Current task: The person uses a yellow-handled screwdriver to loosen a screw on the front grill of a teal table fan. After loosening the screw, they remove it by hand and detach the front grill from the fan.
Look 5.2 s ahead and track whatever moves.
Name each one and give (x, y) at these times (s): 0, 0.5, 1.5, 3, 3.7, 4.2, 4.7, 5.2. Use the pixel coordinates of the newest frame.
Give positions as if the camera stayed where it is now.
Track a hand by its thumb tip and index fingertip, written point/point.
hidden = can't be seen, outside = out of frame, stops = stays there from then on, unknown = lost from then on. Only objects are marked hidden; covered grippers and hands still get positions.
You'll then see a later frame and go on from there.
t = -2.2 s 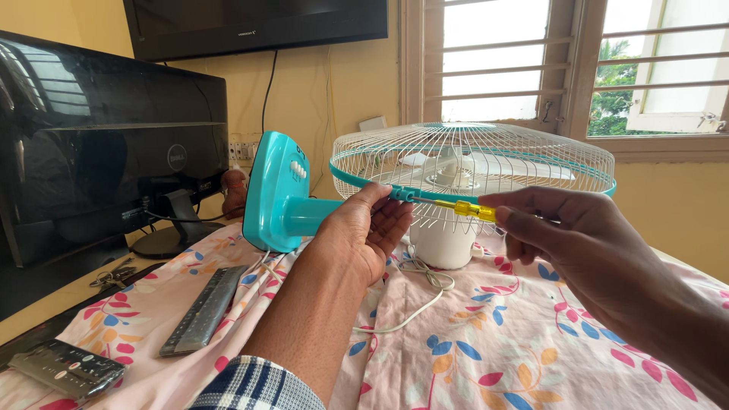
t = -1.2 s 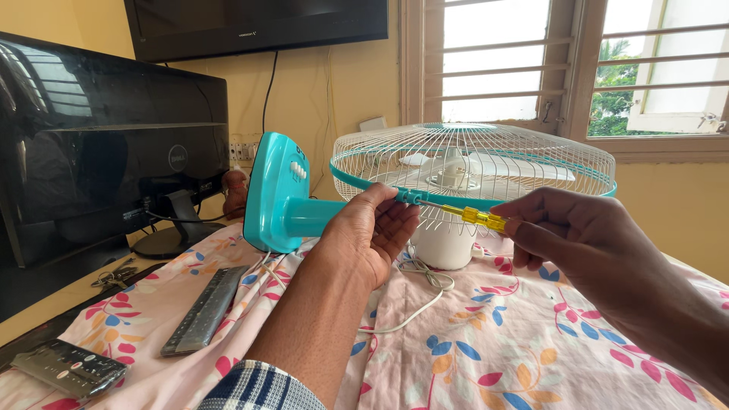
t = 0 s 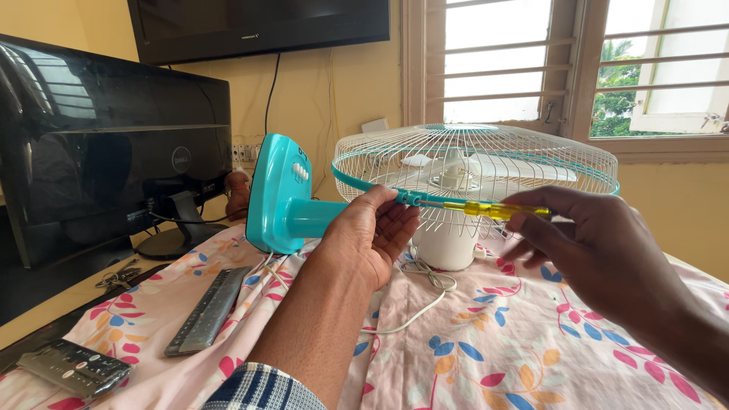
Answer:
right hand: (512, 216)/(496, 201) (534, 203)/(497, 207) (526, 208)/(501, 204) (516, 229)/(505, 210) (519, 227)/(509, 210) (517, 222)/(504, 207) (512, 231)/(498, 216) (518, 222)/(506, 211)

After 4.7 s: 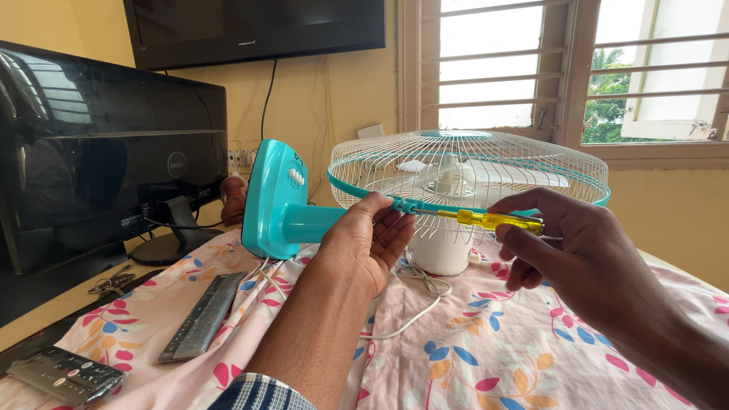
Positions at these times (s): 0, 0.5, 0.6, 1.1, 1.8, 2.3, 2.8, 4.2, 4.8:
right hand: (507, 235)/(493, 220) (513, 226)/(501, 215) (514, 228)/(510, 228) (508, 234)/(504, 224) (521, 223)/(508, 229) (529, 214)/(512, 246) (529, 220)/(513, 225) (519, 232)/(510, 213) (529, 221)/(503, 215)

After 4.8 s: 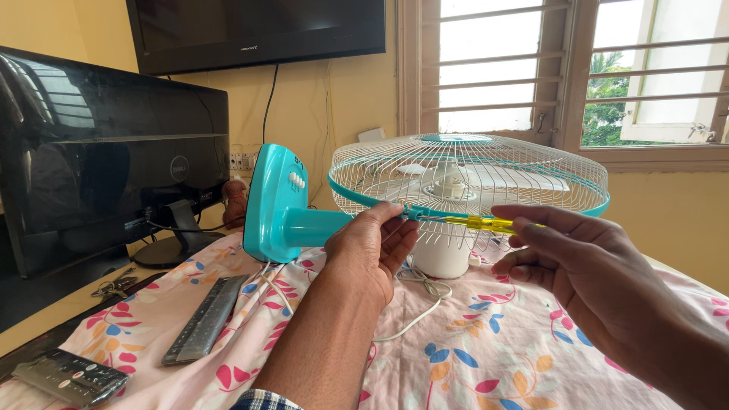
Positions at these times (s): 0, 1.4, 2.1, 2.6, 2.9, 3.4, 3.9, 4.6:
right hand: (527, 224)/(501, 218) (519, 223)/(503, 236) (516, 237)/(510, 229) (527, 231)/(510, 223) (524, 224)/(516, 225) (537, 223)/(520, 221) (520, 246)/(519, 237) (531, 242)/(522, 239)

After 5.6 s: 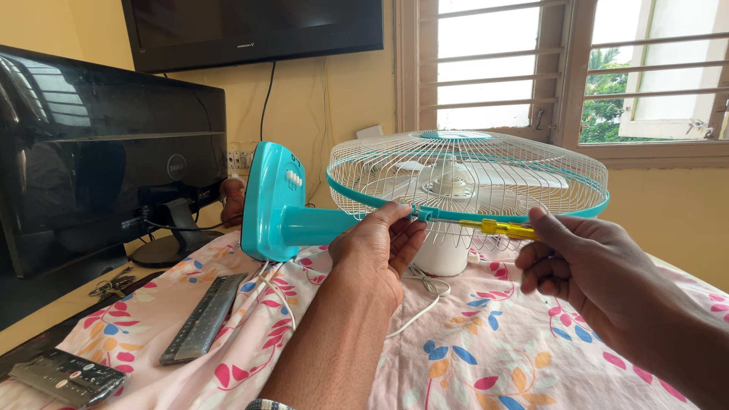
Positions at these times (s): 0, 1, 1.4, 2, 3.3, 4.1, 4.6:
right hand: (540, 210)/(520, 243) (540, 223)/(520, 239) (534, 211)/(512, 224) (533, 241)/(528, 235) (551, 212)/(519, 224) (548, 212)/(526, 215) (548, 233)/(530, 236)

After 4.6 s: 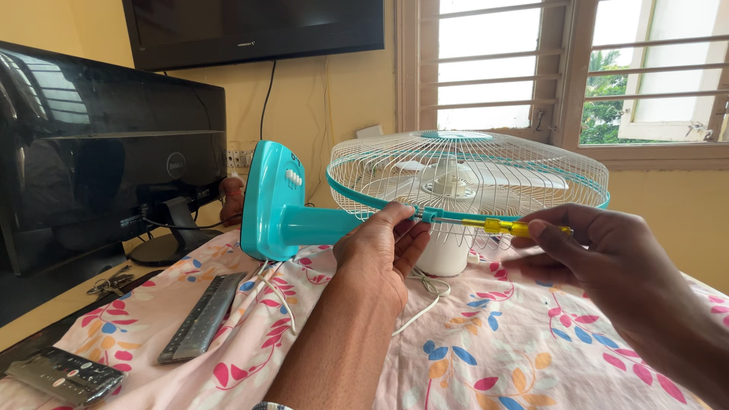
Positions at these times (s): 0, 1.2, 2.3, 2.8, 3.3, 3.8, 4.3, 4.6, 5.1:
right hand: (548, 231)/(530, 235) (529, 234)/(527, 222) (537, 228)/(527, 218) (546, 228)/(528, 223) (539, 232)/(530, 221) (535, 233)/(530, 222) (545, 225)/(528, 224) (545, 229)/(533, 230) (543, 211)/(523, 220)

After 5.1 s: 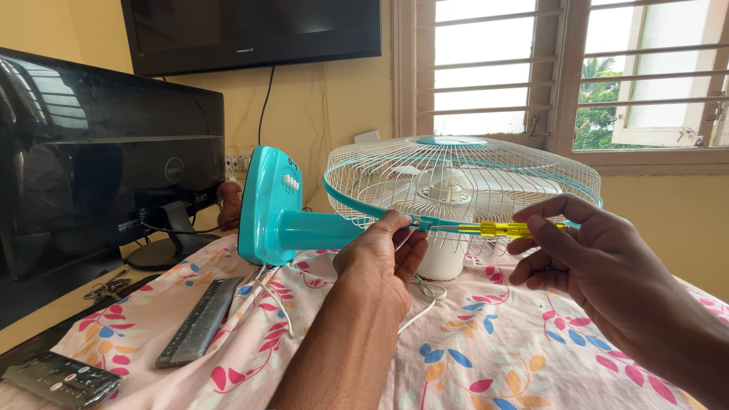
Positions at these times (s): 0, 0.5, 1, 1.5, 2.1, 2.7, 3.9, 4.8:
right hand: (536, 216)/(517, 225) (532, 243)/(520, 231) (534, 232)/(525, 226) (531, 242)/(521, 243) (534, 243)/(510, 240) (526, 242)/(514, 237) (511, 250)/(505, 242) (515, 242)/(510, 243)

